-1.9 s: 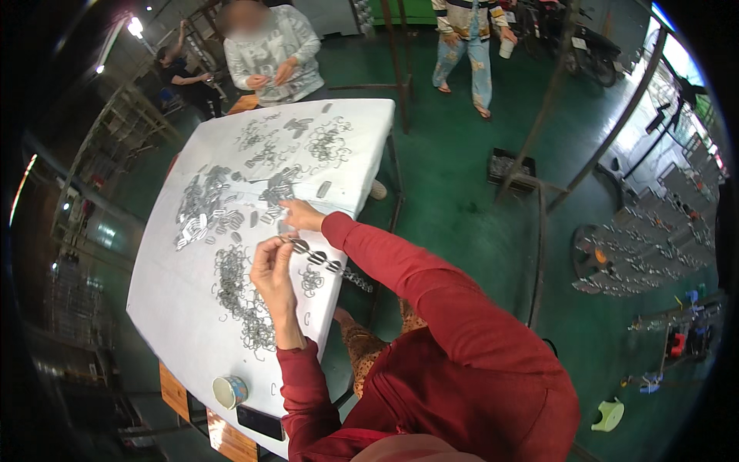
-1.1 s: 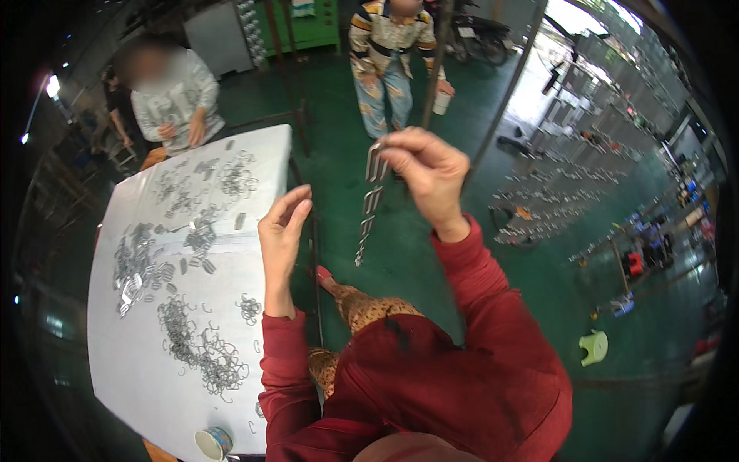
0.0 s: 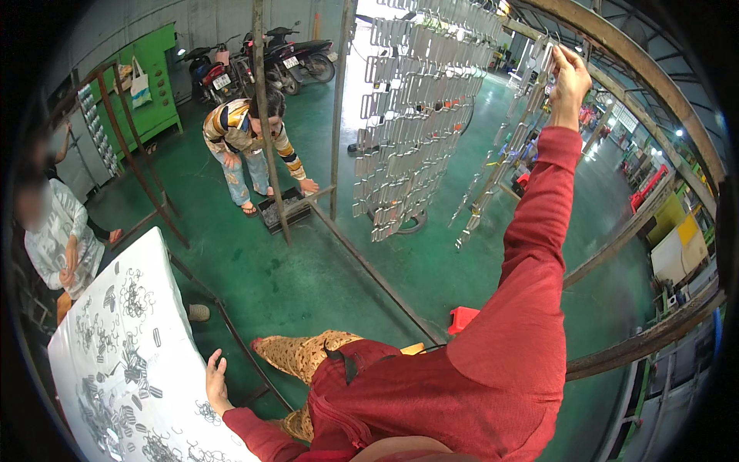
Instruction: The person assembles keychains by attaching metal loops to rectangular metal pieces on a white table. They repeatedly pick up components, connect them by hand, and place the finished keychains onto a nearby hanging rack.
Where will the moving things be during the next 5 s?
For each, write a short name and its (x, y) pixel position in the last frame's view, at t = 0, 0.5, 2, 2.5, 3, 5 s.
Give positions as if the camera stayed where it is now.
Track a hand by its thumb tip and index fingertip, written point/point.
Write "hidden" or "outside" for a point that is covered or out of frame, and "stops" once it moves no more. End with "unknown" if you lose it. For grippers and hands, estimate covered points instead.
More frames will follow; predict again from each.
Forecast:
chain of linked metal buckles: (509, 150) (492, 143) hidden hidden hidden hidden
slotted metal buckle: (157, 337) (157, 337) (157, 337) (157, 337) (159, 345) (189, 382)
slotted metal buckle: (117, 267) (117, 267) (117, 267) (117, 267) (123, 261) (185, 371)
left hand: (224, 359)/(221, 351) (222, 361)/(219, 353) (245, 393)/(241, 385) (164, 357)/(151, 356) (172, 355)/(165, 351) (193, 381)/(195, 387)
right hand: (554, 48)/(558, 46) (530, 36)/(534, 37) (181, 353)/(168, 346) (141, 286)/(134, 287) (124, 262)/(122, 253) (189, 365)/(186, 362)

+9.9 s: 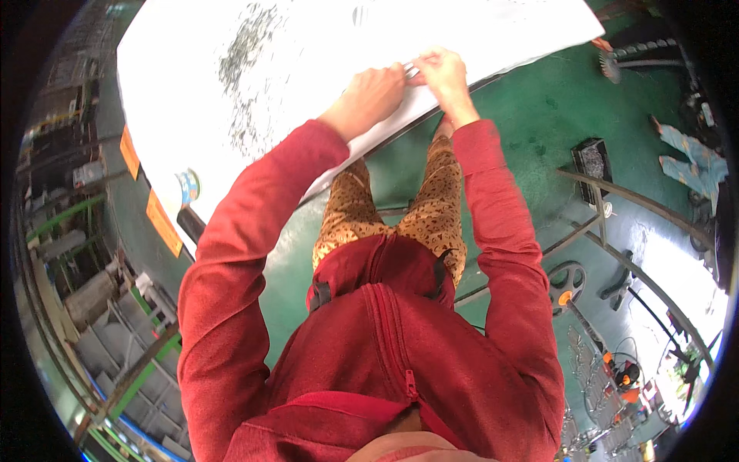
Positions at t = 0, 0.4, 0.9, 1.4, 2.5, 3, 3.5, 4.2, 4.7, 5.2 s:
slotted metal buckle: (387, 66) (380, 64) (371, 62) (391, 77) (377, 86) (371, 52) (394, 71) (404, 69) (397, 74) (389, 81)
slotted metal buckle: (411, 72) (416, 62) (424, 72) (415, 73) (415, 100) (422, 66) (416, 65) (417, 63) (416, 66) (407, 60)
left hand: (389, 85)/(385, 82) (385, 76)/(384, 73) (374, 60)/(372, 60) (389, 76)/(386, 73) (402, 87)/(396, 81) (378, 64)/(378, 56) (393, 74)/(385, 72) (392, 75)/(389, 72) (404, 74)/(401, 72) (399, 60)/(403, 65)
right hand: (412, 61)/(416, 60) (423, 53)/(424, 49) (420, 69)/(421, 61) (415, 72)/(414, 64) (423, 101)/(430, 93) (425, 65)/(425, 53) (414, 65)/(412, 56) (417, 61)/(411, 55) (413, 51)/(411, 56) (410, 45)/(403, 44)

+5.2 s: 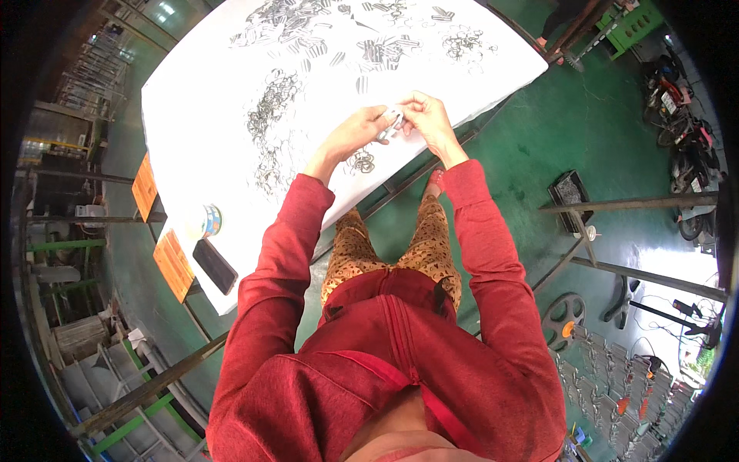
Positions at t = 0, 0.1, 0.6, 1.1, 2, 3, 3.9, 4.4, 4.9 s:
slotted metal buckle: (386, 133) (386, 132) (349, 104) (366, 94) (377, 98) (393, 104) (385, 104) (385, 102) (377, 97)
slotted metal buckle: (397, 117) (400, 112) (404, 115) (397, 101) (398, 109) (400, 101) stops
left hand: (392, 116)/(395, 121) (393, 113)/(399, 121) (363, 105)/(363, 94) (376, 98)/(378, 102) (392, 107)/(380, 103) (389, 110)/(383, 105) (396, 113)/(389, 109) (398, 110)/(393, 107) (387, 98)/(381, 105)
right hand: (399, 104)/(394, 105) (403, 101)/(397, 102) (403, 100)/(402, 103) (405, 100)/(403, 95) (406, 103)/(404, 103) (400, 90)/(395, 97) (396, 100)/(394, 101) (396, 96)/(394, 96) (408, 90)/(406, 90)

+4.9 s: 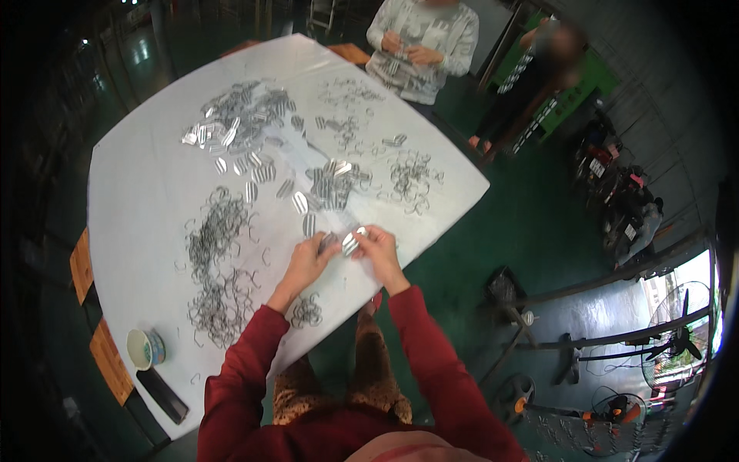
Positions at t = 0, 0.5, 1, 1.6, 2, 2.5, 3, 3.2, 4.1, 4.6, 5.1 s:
slotted metal buckle: (327, 243) (330, 270) (334, 264) (368, 315) (337, 267) (343, 253) (342, 254) (343, 253) (344, 252) (328, 243) (309, 231)
slotted metal buckle: (352, 240) (367, 233) (365, 235) (359, 235) (356, 248) (351, 249) (350, 249) (350, 250) (352, 246) (358, 250) (365, 254)
left hand: (338, 246)/(330, 250) (337, 274)/(333, 267) (338, 276)/(337, 275) (365, 325)/(360, 318) (348, 265)/(348, 261) (345, 256)/(337, 257) (344, 255)/(335, 256) (343, 259)/(337, 257) (345, 256)/(336, 253) (348, 264)/(344, 265) (315, 249)/(318, 241)
right hand: (358, 234)/(355, 233) (372, 230)/(371, 230) (367, 229)/(368, 230) (367, 230)/(364, 230) (356, 238)/(355, 238) (349, 241)/(351, 240) (349, 239)/(353, 242) (348, 239)/(353, 244) (350, 235)/(356, 244) (344, 240)/(351, 248) (356, 239)/(358, 248)

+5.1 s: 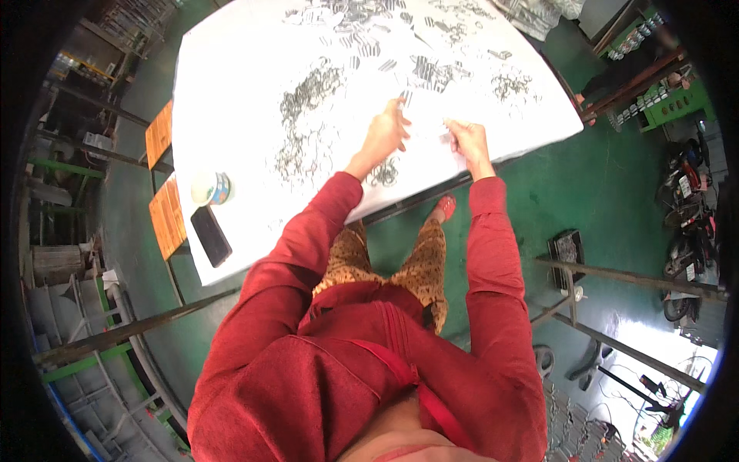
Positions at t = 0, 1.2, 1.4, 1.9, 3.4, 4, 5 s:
slotted metal buckle: (401, 102) (372, 169) (375, 174) (375, 182) (376, 185) (374, 192) (384, 196)
slotted metal buckle: (450, 137) (409, 153) (413, 165) (411, 170) (405, 175) (402, 186) (416, 192)
left hand: (404, 118)/(407, 114) (388, 161)/(402, 160) (398, 174)/(401, 172) (399, 179)/(408, 172) (395, 184)/(397, 178) (393, 188)/(401, 189) (404, 198)/(404, 197)
right hand: (444, 121)/(444, 130) (424, 137)/(415, 145) (423, 144)/(413, 153) (421, 148)/(409, 158) (421, 165)/(411, 175) (415, 170)/(407, 181) (430, 176)/(420, 187)

